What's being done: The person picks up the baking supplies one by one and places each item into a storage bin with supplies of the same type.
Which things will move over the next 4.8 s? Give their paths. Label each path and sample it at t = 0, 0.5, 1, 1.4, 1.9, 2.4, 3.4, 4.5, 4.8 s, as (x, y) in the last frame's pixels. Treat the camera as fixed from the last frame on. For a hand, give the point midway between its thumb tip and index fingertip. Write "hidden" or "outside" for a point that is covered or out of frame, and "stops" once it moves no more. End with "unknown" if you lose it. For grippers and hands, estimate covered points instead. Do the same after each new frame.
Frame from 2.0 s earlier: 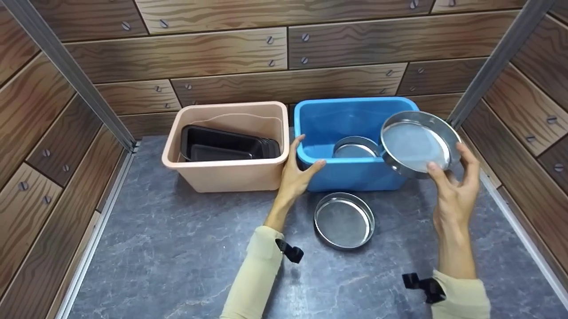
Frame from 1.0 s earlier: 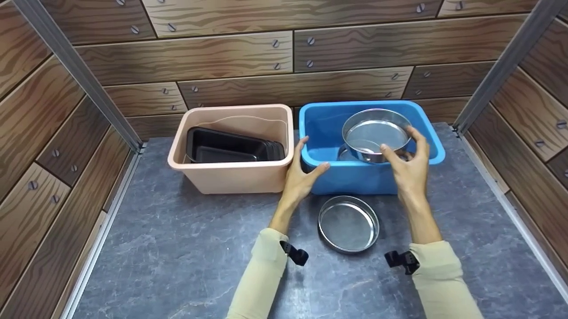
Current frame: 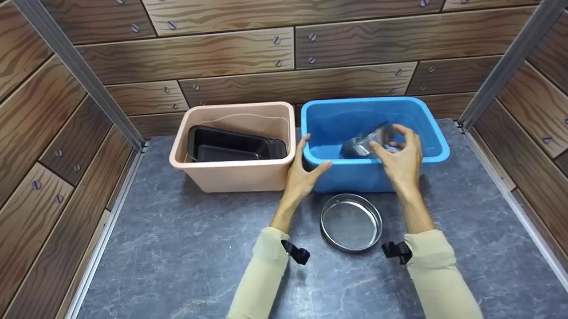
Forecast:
round metal sieve: (373, 142) (373, 140) (355, 150) stops
right hand: (387, 138) (387, 140) (386, 146) (388, 147) (391, 152) (396, 165) (400, 195) (373, 219) (373, 219)

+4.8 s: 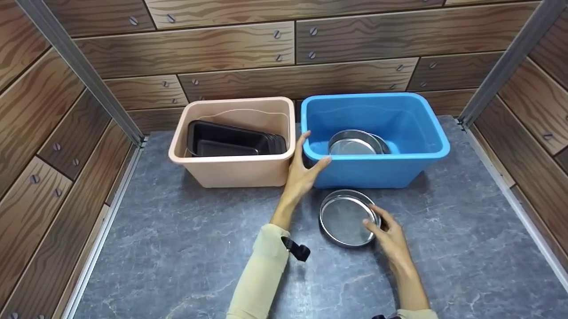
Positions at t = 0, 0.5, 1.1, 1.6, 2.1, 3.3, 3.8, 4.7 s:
round metal sieve: (350, 218) (353, 219) (354, 218) (354, 216) (357, 208) (367, 189) (383, 166) (396, 137)
right hand: (373, 215) (376, 215) (376, 218) (377, 217) (381, 214) (395, 200) (412, 179) (423, 147)

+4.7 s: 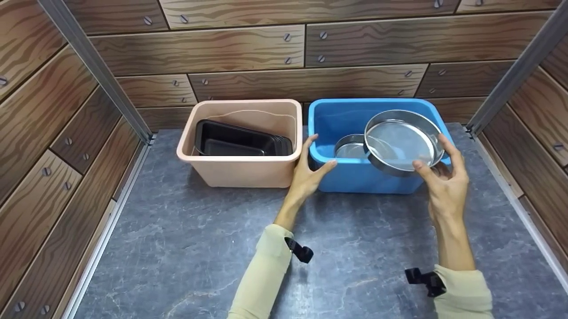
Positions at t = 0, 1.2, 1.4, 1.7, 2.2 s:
round metal sieve: (404, 143) (404, 131) (403, 133) stops
right hand: (430, 154) (425, 136) (424, 134) (423, 133) (416, 136)

